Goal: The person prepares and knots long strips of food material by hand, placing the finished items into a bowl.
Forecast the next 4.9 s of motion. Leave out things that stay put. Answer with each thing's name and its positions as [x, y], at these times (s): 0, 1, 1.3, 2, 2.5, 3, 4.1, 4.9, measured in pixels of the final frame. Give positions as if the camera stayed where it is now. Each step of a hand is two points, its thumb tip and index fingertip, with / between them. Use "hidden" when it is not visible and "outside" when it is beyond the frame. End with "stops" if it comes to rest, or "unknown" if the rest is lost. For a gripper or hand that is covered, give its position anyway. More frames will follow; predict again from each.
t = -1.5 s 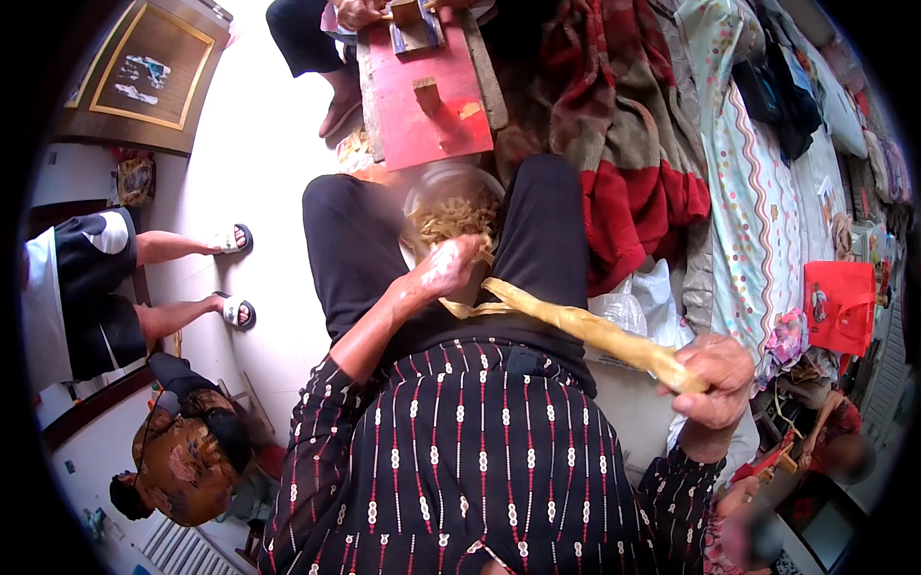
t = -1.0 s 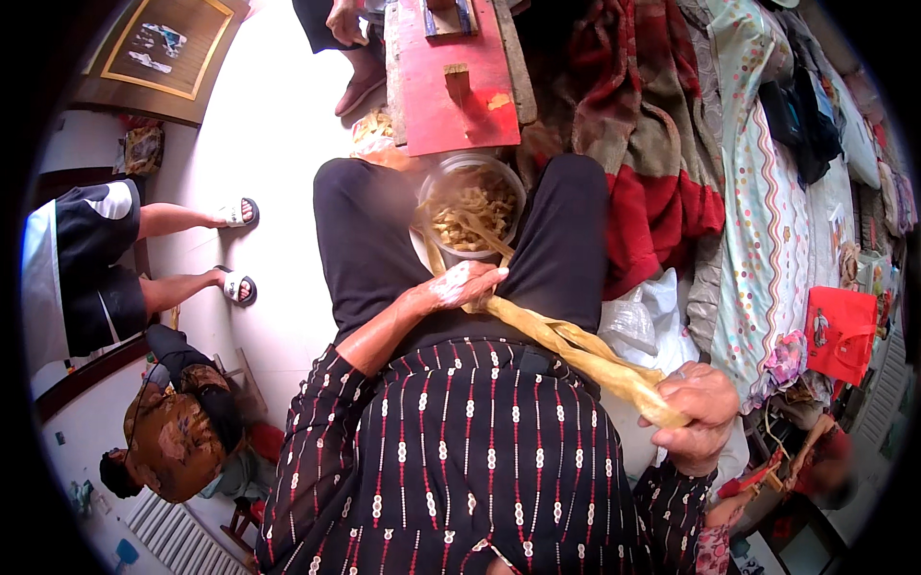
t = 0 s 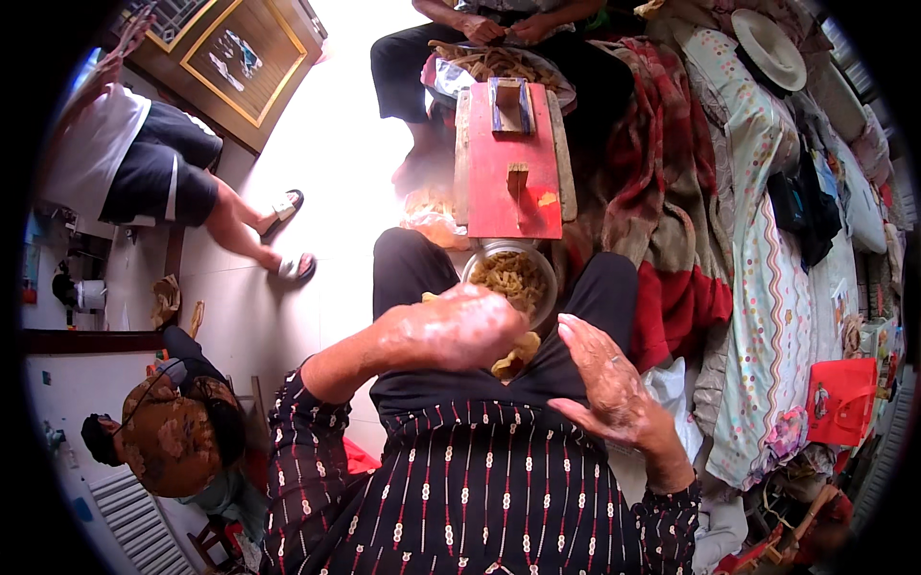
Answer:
long yellow tofu skin strip: [518, 352] [510, 359] [484, 319] [502, 349] [498, 341] [491, 364] [486, 269] [518, 307]
left hand: [498, 354]/[515, 339] [492, 354]/[494, 336] [435, 307]/[435, 295] [488, 356]/[477, 344] [474, 337]/[468, 328] [469, 368]/[452, 365] [488, 297]/[501, 260] [506, 351]/[504, 333]
right hand: [561, 401]/[562, 328] [517, 376]/[511, 346] [517, 368]/[516, 333] [518, 361]/[511, 350] [521, 367]/[520, 356] [515, 376]/[524, 375] [493, 303]/[484, 295] [525, 315]/[505, 326]

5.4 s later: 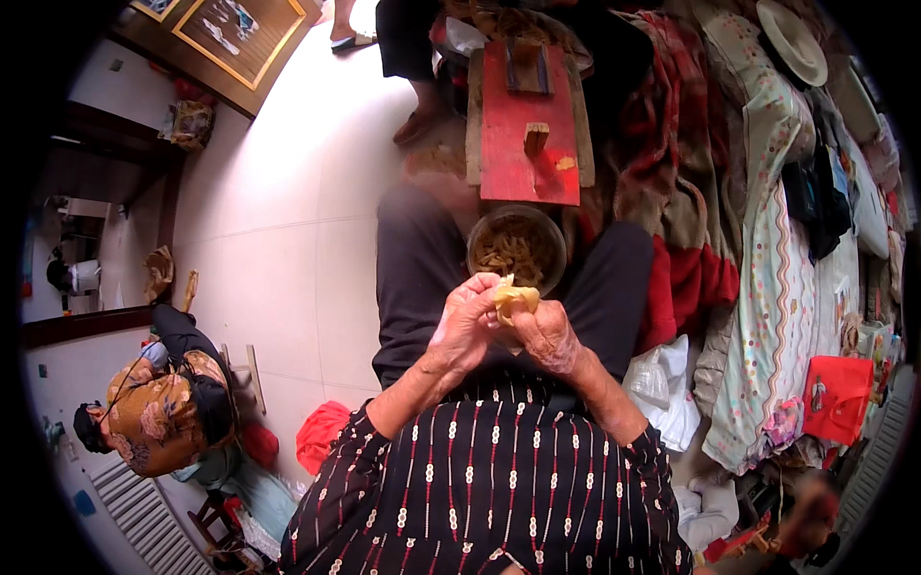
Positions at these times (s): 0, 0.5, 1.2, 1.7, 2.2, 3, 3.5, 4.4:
long yellow tofu skin strip: [514, 298] [516, 295] [525, 306] [527, 299] [529, 327] [544, 312] [521, 346] [548, 180]
left hand: [498, 288]/[502, 283] [510, 305]/[517, 295] [520, 308]/[531, 302] [519, 304]/[537, 313] [505, 332]/[499, 348] [530, 335]/[546, 301] [485, 352]/[473, 353] [525, 171]/[516, 173]
right hand: [510, 326]/[510, 314] [513, 323]/[508, 314] [526, 316]/[530, 305] [540, 313]/[543, 285] [540, 356]/[549, 309] [550, 319]/[551, 317] [553, 353]/[553, 353] [563, 184]/[566, 202]

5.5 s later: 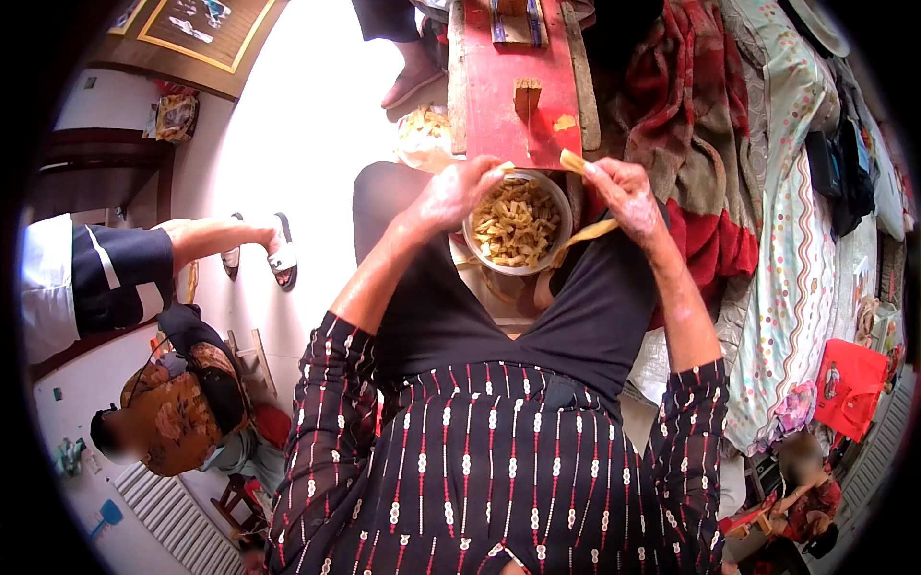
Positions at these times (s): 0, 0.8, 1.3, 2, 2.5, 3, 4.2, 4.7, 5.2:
long yellow tofu skin strip: [583, 194] [470, 300] [475, 309] [336, 230] [464, 253] [466, 258] [462, 294] [482, 296] [490, 329]
left hand: [497, 175]/[495, 166] [443, 310]/[446, 297] [459, 338]/[449, 330] [268, 251]/[305, 248] [452, 293]/[468, 268] [430, 277]/[423, 257] [454, 313]/[459, 289] [467, 306]/[496, 314] [442, 336]/[436, 362]
right hand: [588, 170]/[586, 184] [498, 314]/[498, 312] [481, 331]/[486, 324] [371, 256]/[369, 250] [463, 271]/[442, 250] [481, 258]/[461, 262] [474, 313]/[453, 294] [508, 313]/[505, 286] [535, 330]/[542, 321]

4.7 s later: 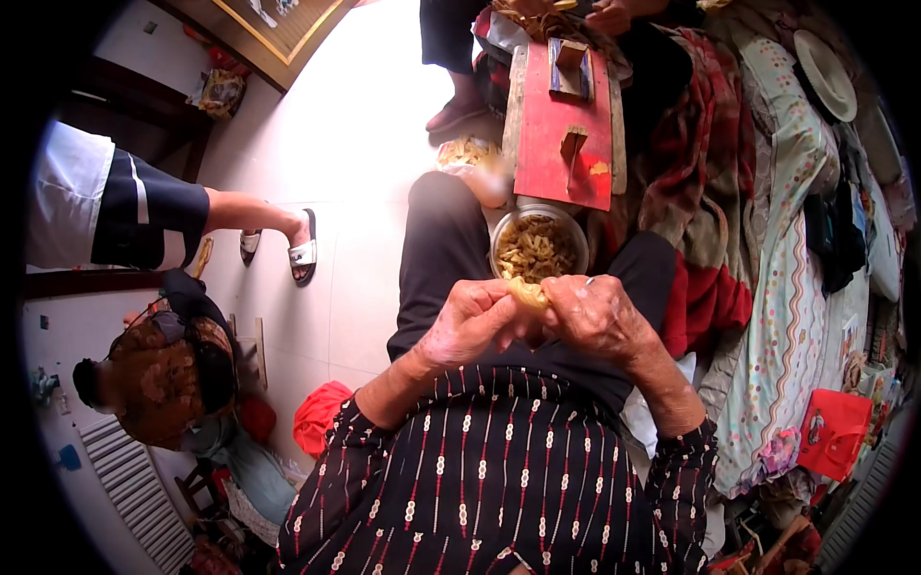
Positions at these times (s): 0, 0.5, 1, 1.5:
long yellow tofu skin strip: [528, 293] [533, 320] [549, 309] [516, 359]
left hand: [518, 297]/[537, 311] [493, 320]/[480, 346] [520, 321]/[534, 279] [470, 369]/[462, 372]
right hand: [545, 313]/[548, 287] [568, 327]/[576, 319] [558, 313]/[564, 310] [541, 372]/[550, 367]

